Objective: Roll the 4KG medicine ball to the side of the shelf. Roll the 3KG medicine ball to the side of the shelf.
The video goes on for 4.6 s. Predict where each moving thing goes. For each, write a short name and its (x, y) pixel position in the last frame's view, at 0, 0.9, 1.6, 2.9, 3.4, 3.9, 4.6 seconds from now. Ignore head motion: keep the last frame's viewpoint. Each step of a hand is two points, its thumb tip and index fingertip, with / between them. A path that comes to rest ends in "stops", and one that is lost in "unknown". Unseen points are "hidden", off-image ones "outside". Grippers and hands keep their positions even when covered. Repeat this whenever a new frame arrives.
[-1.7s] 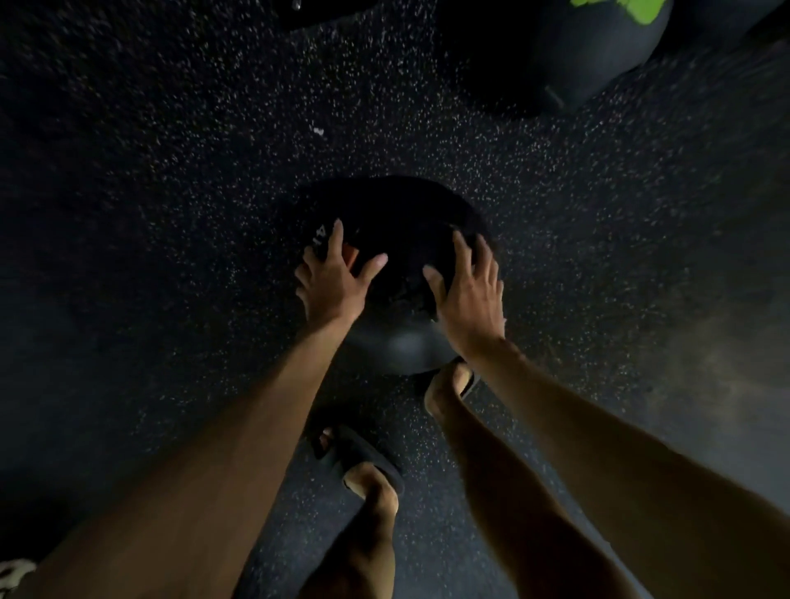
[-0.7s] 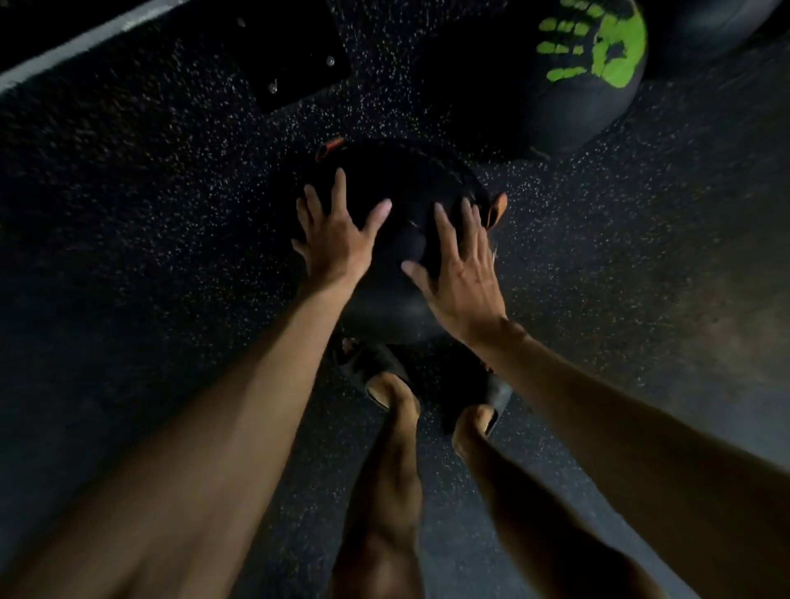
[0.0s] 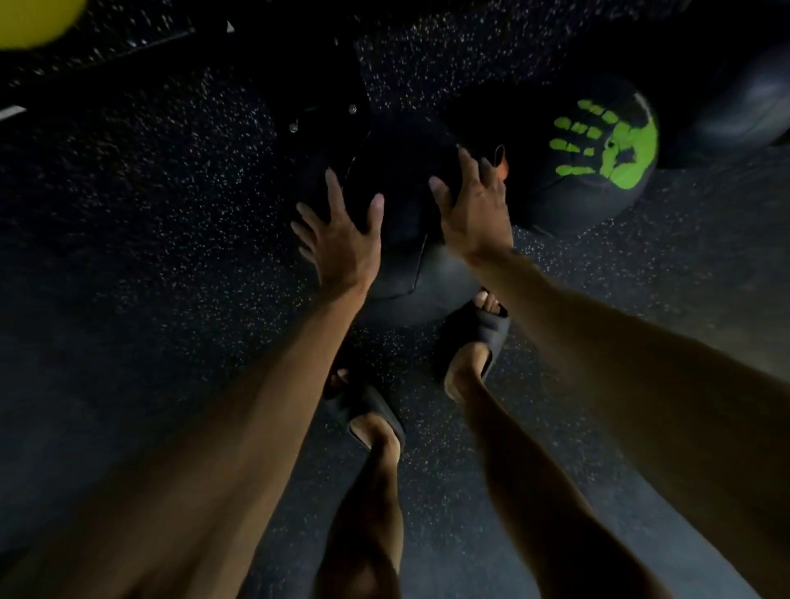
large black medicine ball with orange tabs: (402, 228) (398, 198) (398, 198) hidden hidden hidden hidden
left hand: (380, 193)/(333, 170) (327, 379)/(307, 356) outside outside outside outside outside
right hand: (432, 179)/(467, 149) (405, 334)/(405, 280) unknown

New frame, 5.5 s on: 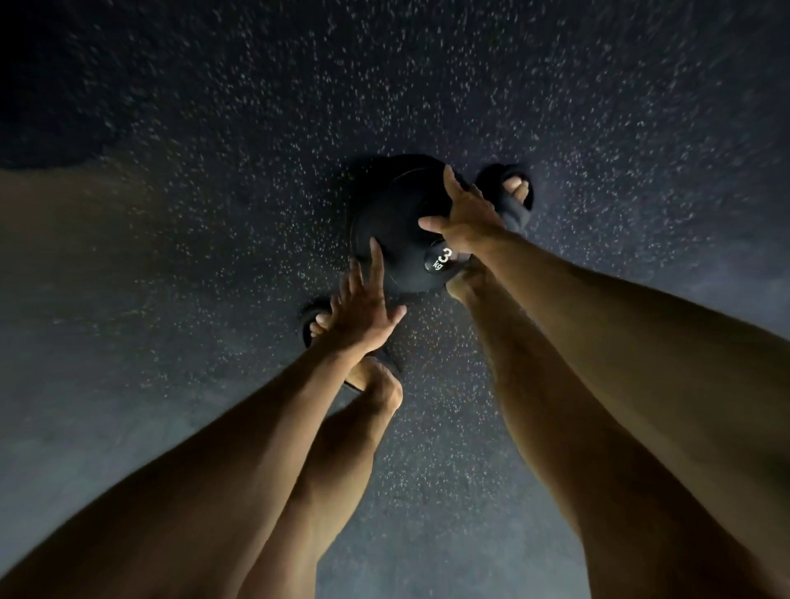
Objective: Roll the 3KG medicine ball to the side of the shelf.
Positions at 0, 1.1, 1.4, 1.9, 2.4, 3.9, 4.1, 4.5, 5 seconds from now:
small black 3KG medicine ball: (413, 227) (424, 50) outside outside outside outside outside outside outside
left hand: (406, 306)/(374, 242) (465, 23)/outside outside outside outside outside outside outside outside
right hand: (419, 220)/(451, 166) outside (452, 7)/outside outside outside outside outside outside outside

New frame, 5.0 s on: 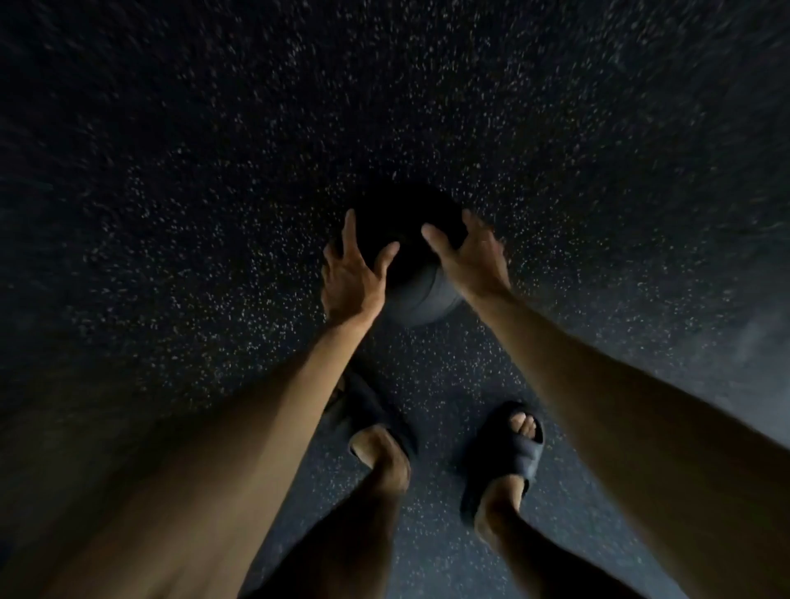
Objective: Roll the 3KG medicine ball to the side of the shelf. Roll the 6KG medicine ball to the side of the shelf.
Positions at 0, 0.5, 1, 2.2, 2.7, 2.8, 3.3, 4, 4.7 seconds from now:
small black 3KG medicine ball: (407, 257) (400, 207) (396, 114) outside outside outside outside outside outside
left hand: (397, 244)/(351, 215) (363, 155)/(332, 158) (395, 26)/(337, 26) outside outside outside outside outside unknown
right hand: (421, 229)/(462, 212) (393, 166)/(444, 114) (418, 91)/(461, 43) outside outside outside outside outside unknown

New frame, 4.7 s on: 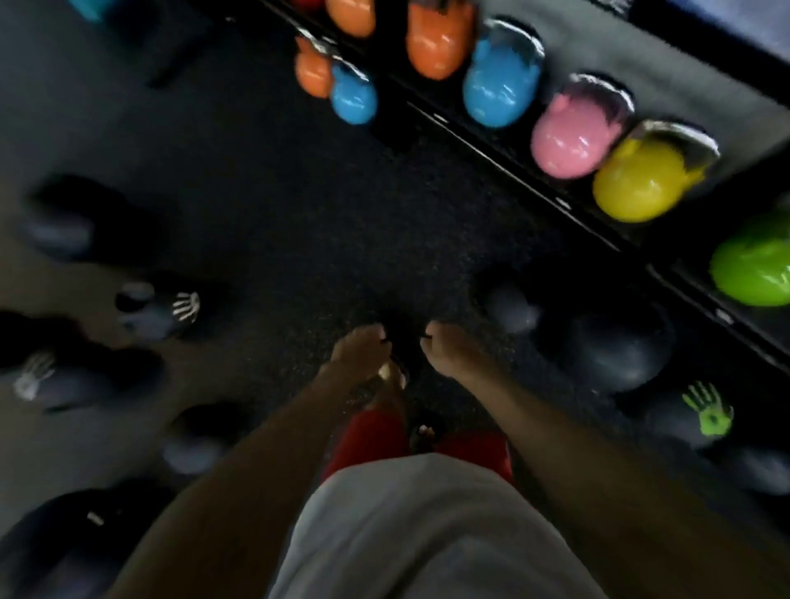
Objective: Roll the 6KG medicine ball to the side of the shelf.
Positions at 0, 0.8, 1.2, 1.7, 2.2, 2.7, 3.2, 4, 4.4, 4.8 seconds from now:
small black 6KG medicine ball: (200, 440) (200, 440) (200, 440) (200, 440) (200, 440) (200, 440) (208, 432) (238, 408) (262, 393) (277, 376)
left hand: (381, 348)/(375, 344) outside outside outside (34, 500)/(47, 496) (129, 461)/(139, 455) (161, 446)/(169, 425) (218, 422)/(223, 383) (260, 379)/(256, 361) (258, 388)/(262, 355)
right hand: (417, 342)/(425, 340) outside outside (15, 590)/(47, 568) (72, 508)/(89, 509) (142, 477)/(165, 469) (175, 444)/(205, 459) (242, 404)/(258, 410) (238, 397)/(275, 395) (279, 366)/(306, 371)

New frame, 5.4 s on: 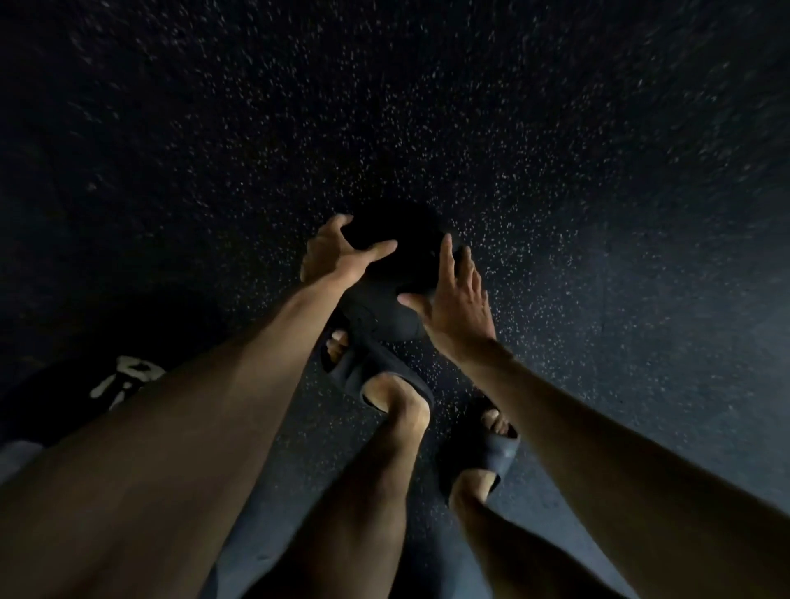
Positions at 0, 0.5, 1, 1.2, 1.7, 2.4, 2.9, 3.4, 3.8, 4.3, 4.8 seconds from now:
small black 6KG medicine ball: (393, 272) (397, 212) (384, 153) (389, 132) (414, 63) outside outside outside outside outside outside
left hand: (386, 235)/(347, 215) (399, 204)/(334, 173) (373, 52)/(332, 88) (363, 32)/(327, 58) outside outside outside outside outside outside outside
right hand: (401, 288)/(451, 235) (401, 129)/(446, 144) (392, 139)/(435, 85) (392, 90)/(437, 45) outside outside outside outside outside outside outside

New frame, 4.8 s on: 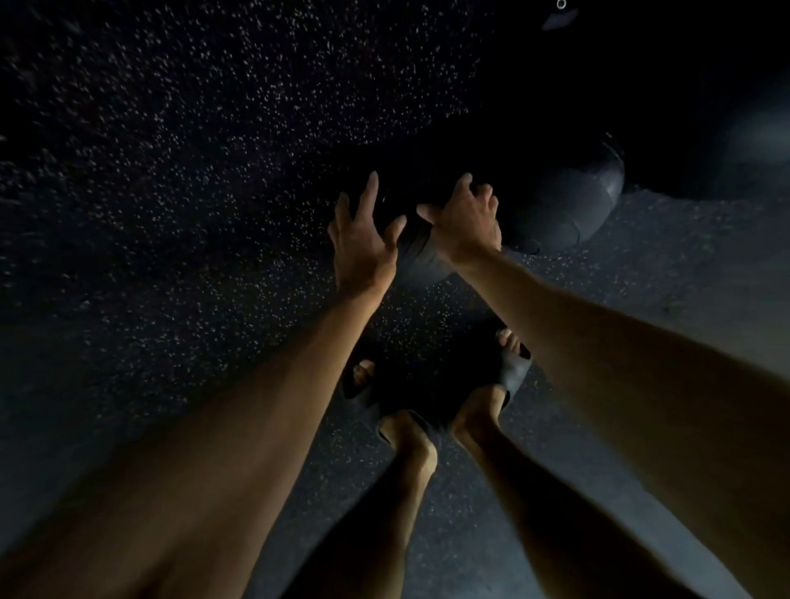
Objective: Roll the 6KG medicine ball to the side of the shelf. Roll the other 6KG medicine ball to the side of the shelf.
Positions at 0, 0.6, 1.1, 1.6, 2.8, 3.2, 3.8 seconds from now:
small black 6KG medicine ball: (426, 225) (406, 237) (406, 237) (406, 237) hidden hidden hidden
left hand: (405, 211)/(372, 172) (350, 363)/(340, 340) unknown
right hand: (421, 201)/(474, 167) (462, 331)/(474, 305) unknown

